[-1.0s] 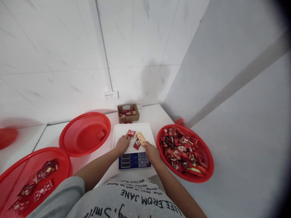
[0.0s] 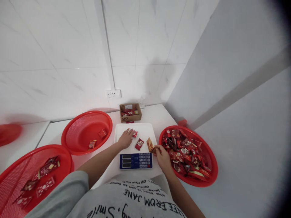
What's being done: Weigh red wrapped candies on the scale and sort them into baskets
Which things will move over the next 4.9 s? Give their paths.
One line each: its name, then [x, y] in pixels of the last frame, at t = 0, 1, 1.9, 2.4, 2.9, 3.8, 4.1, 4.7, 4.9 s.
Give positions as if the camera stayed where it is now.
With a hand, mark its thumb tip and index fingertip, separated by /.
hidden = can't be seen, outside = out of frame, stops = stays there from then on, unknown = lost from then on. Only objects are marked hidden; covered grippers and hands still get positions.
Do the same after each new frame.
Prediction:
long gold candy packet: [151, 145] [144, 145] [93, 140] stops
small red and white candy: [135, 134] [101, 137] stops
small dark red candy: [139, 144] [139, 144] [138, 143] [134, 155] [98, 135] [98, 140] stops
red candy packet: hidden hidden hidden hidden hidden [165, 151] [162, 153] [143, 156] [142, 156]
left hand: [131, 139]/[135, 132] [113, 139]/[112, 137] [114, 142]/[116, 142] [137, 155]/[138, 158] [95, 135]/[99, 133] [118, 146]/[121, 147] [130, 149]/[132, 150] [143, 157]/[139, 163] [143, 158]/[141, 160]
right hand: [156, 148]/[153, 147] [147, 152]/[145, 153] [140, 147]/[138, 143] [134, 159]/[133, 154] [172, 159]/[170, 155] [162, 151]/[162, 147] [165, 149]/[165, 145] [147, 151]/[147, 158] [146, 152]/[146, 158]

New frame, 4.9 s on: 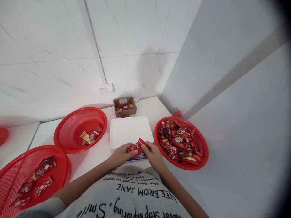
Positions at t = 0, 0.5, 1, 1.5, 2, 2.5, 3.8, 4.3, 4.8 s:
red candy packet: [137, 148] [134, 153] [126, 138] stops
small dark red candy: hidden hidden hidden hidden hidden hidden [148, 133] [135, 129] [135, 129]
left hand: [138, 151]/[137, 152] [138, 152]/[136, 153] [126, 141]/[123, 135] [126, 147]/[126, 147] [129, 150]/[128, 149] [129, 151]/[128, 150] [127, 149]/[127, 148] [126, 149]/[126, 148] [133, 156]/[132, 150]
right hand: [141, 144]/[141, 150] [137, 150]/[139, 155] [159, 143]/[158, 140] [164, 147]/[167, 140] [168, 142]/[167, 137] [164, 145]/[165, 138] [145, 132]/[145, 132] [139, 135]/[141, 132] [130, 152]/[130, 153]

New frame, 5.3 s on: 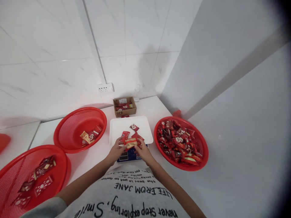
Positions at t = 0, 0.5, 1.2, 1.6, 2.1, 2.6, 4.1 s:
left hand: [128, 145]/[124, 138] [129, 148]/[131, 141] [126, 149]/[129, 143] [129, 159]/[130, 157] [132, 164]/[133, 161] [134, 164]/[135, 161] [143, 158]/[140, 157]
right hand: [135, 145]/[136, 139] [138, 146]/[138, 139] [141, 136]/[141, 132] [164, 148]/[163, 148] [162, 147]/[161, 149] [163, 149]/[162, 151] [142, 162]/[141, 158]

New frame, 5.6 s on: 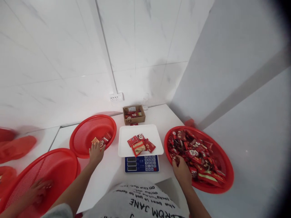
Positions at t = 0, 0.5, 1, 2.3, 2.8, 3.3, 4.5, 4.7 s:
red plastic basket: [93, 136] [93, 136] [93, 136] hidden [52, 138] stops
red plastic basket: [41, 185] [41, 185] [41, 185] [41, 185] [69, 183] [78, 180] [83, 167] [77, 164]
left hand: [104, 145]/[101, 141] [91, 151]/[86, 147] [95, 152]/[91, 151] unknown

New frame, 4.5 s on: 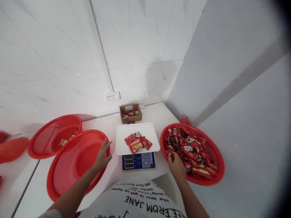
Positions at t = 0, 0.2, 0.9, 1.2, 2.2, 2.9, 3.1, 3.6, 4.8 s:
red plastic basket: [79, 165] [73, 164] [90, 137] stops
red and gold candy packet: [135, 145] [135, 145] [135, 145] [137, 145] [117, 135] [106, 136] stops
dark red patterned candy packet: [171, 156] [172, 156] [172, 157] [172, 156] [172, 157] [172, 157] [171, 156] [171, 156] [150, 147]
left hand: [109, 153]/[111, 142] [103, 145]/[103, 135] [108, 146]/[110, 139] [134, 150]/[132, 139] [121, 139]/[118, 136] [148, 147]/[144, 135] [149, 147]/[146, 136] [142, 141]/[145, 137] [111, 148]/[109, 142]
right hand: [170, 156]/[171, 153] [170, 156]/[171, 153] [170, 156]/[171, 153] [170, 156]/[171, 153] [170, 156]/[171, 153] [170, 155]/[171, 153] [170, 155]/[170, 153] [170, 155]/[170, 153] [149, 151]/[151, 143]

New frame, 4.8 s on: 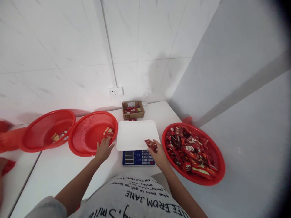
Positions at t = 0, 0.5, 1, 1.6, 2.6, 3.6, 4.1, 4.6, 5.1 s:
dark red patterned candy packet: [151, 145] [131, 144] [131, 139] stops
bunch of small red candies: hidden hidden hidden hidden [179, 142] [147, 145] [141, 140] stops
left hand: [113, 143]/[110, 138] [133, 155]/[134, 147] [134, 153]/[134, 146] [134, 157]/[135, 152] [139, 155]/[141, 153] [138, 149]/[136, 148] [132, 150]/[131, 144] [137, 150]/[138, 148] [134, 159]/[134, 158]
right hand: [150, 148]/[152, 140] [170, 152]/[170, 148] [169, 154]/[169, 150] [170, 154]/[169, 154] [178, 139]/[171, 141] [151, 138]/[148, 138] [162, 148]/[163, 144] [169, 154]/[168, 152] [169, 153]/[167, 151]

